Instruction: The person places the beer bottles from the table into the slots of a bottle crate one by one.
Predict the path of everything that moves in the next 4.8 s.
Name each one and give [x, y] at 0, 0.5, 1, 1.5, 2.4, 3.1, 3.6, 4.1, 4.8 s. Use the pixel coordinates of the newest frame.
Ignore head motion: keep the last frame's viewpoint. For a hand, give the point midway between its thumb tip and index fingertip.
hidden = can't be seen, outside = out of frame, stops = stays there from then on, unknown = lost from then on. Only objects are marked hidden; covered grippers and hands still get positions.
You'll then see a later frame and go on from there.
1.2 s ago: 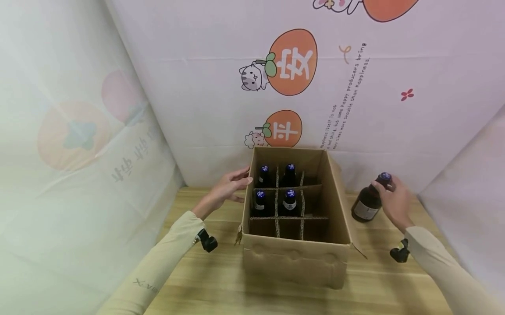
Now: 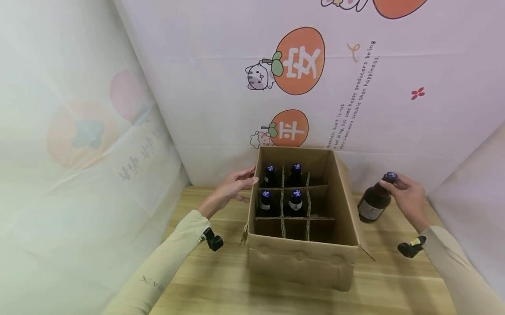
brown beer bottle with blue cap: [376, 199] [377, 203] [375, 193] [372, 177] [374, 164] [370, 145] [358, 145] [330, 165] [297, 187]
right hand: [391, 179] [391, 179] [391, 168] [389, 149] [394, 130] [395, 112] [388, 107] [347, 127] [303, 151]

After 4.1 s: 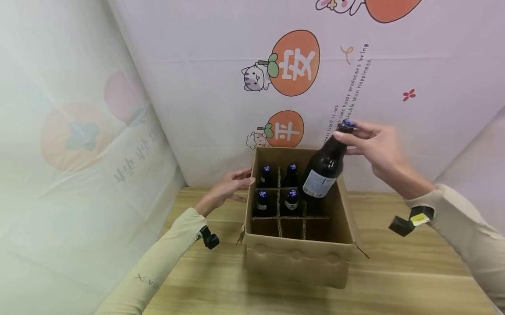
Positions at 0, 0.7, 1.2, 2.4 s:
brown beer bottle with blue cap: [326, 164] [294, 186] [275, 202] hidden
right hand: [341, 128] [299, 151] [279, 168] unknown

